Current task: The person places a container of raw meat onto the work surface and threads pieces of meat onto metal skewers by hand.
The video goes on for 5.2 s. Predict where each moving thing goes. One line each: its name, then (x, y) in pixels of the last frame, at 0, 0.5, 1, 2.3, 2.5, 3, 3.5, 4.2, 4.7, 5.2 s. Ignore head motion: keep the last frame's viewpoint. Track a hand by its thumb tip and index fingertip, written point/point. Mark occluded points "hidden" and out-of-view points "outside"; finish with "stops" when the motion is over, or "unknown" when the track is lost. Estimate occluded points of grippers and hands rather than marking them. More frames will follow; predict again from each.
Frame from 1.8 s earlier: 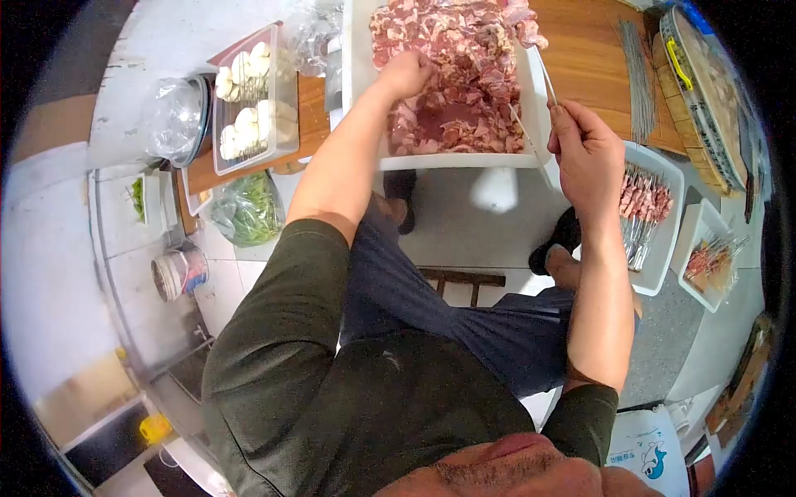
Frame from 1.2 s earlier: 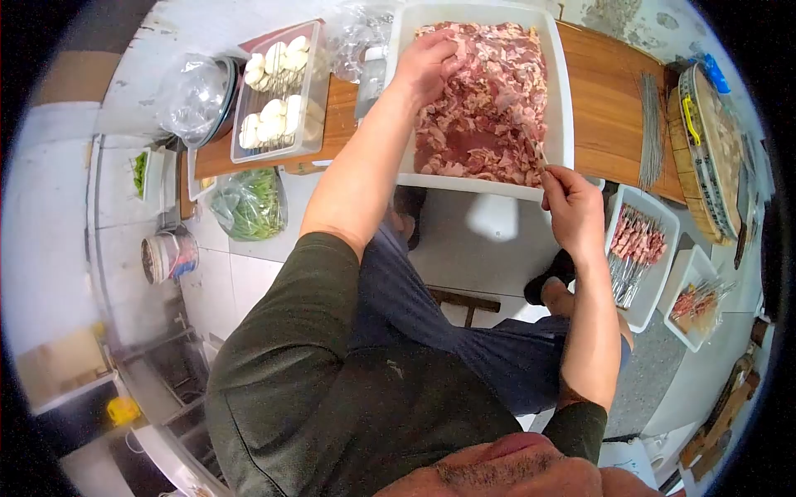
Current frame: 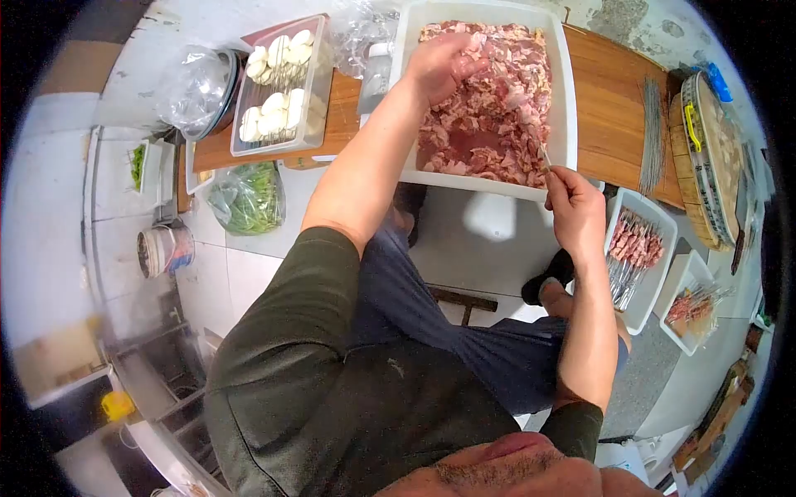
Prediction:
metal skewer with meat: (531, 118) (532, 120) (526, 115) (527, 111) (529, 109) (524, 110) (521, 109) (527, 105) (524, 105) (515, 111)
piece of raw meat: (476, 45) (468, 40) (467, 35) (468, 35) (471, 35) (462, 33) (458, 34) (470, 35) (460, 30) (454, 31)
left hand: (466, 37)/(478, 35) (451, 28)/(473, 32) (458, 35)/(470, 30) (468, 40)/(476, 30) (469, 45)/(476, 37) (466, 36)/(469, 31) (454, 27)/(461, 27) (455, 30)/(465, 26) (460, 31)/(468, 28) (455, 28)/(461, 29)

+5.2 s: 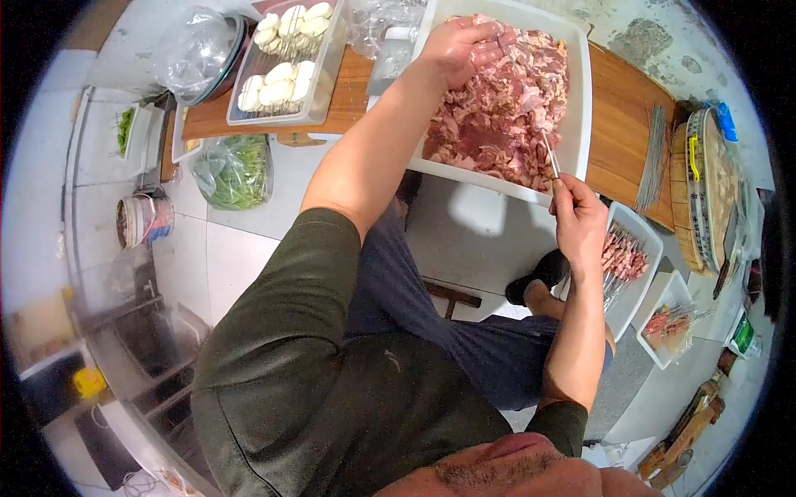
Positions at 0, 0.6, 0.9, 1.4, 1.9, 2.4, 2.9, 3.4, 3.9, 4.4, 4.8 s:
piece of raw meat: (490, 29) (488, 26) (488, 27) (494, 29) (499, 35) (505, 40) (501, 33) (488, 23) (492, 25) (498, 28) (507, 32)
left hand: (492, 26)/(497, 28) (490, 23)/(494, 27) (491, 25)/(495, 28) (497, 28)/(500, 29) (503, 38)/(509, 40) (495, 32)/(515, 43) (501, 30)/(513, 33) (490, 20)/(498, 19) (496, 22)/(503, 23) (501, 25)/(510, 27) (511, 33)/(520, 36)

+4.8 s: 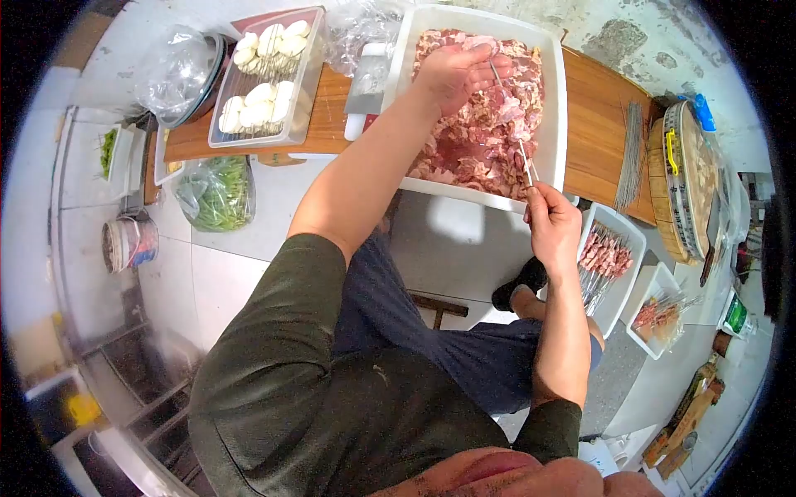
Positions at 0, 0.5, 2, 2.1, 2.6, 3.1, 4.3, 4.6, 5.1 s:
piece of raw meat: (481, 46) (489, 50) (488, 51) (488, 51) (486, 49) (500, 54) (498, 70) (506, 69) (502, 62)
left hand: (485, 47)/(494, 49) (480, 41)/(495, 44) (481, 41)/(496, 51) (483, 40)/(496, 49) (487, 45)/(500, 49) (504, 63)/(511, 64) (489, 56)/(504, 65) (493, 57)/(504, 66) (509, 66)/(513, 69)
right hand: (532, 190)/(527, 189) (535, 187)/(532, 184) (534, 183)/(528, 180) (535, 182)/(529, 178) (534, 181)/(529, 177) (535, 172)/(530, 170) (540, 174)/(545, 164) (537, 176)/(541, 165) (530, 179)/(525, 175)

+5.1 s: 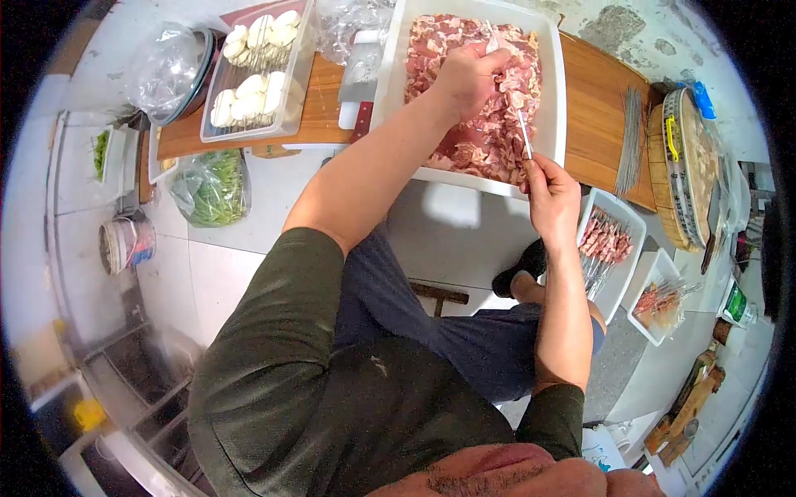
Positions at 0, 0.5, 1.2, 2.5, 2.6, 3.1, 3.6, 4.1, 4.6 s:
metal skewer with meat: (516, 104) (515, 100) (515, 99) (505, 140) (505, 141) (517, 139) (522, 133) (523, 137) (516, 138)
piece of raw meat: (499, 46) (495, 43) (499, 44) hidden hidden (500, 89) (502, 74) stops
metal skewer with meat: hidden hidden hidden (539, 161) (539, 161) (539, 161) (539, 161) (542, 143) (529, 143)
left hand: (506, 50)/(510, 53) (502, 45)/(508, 45) (508, 53)/(515, 54) (484, 54)/(495, 63) (486, 55)/(497, 64) (500, 73)/(506, 75) (501, 61)/(510, 64) (500, 62)/(501, 63) (494, 56)/(499, 63)
right hand: (530, 164)/(524, 160) (528, 161)/(524, 156) (527, 159)/(525, 153) (608, 282)/(596, 264) (597, 178)/(592, 174) (543, 198)/(547, 217) (544, 204)/(532, 214) (543, 214)/(530, 219) (528, 215)/(520, 220)

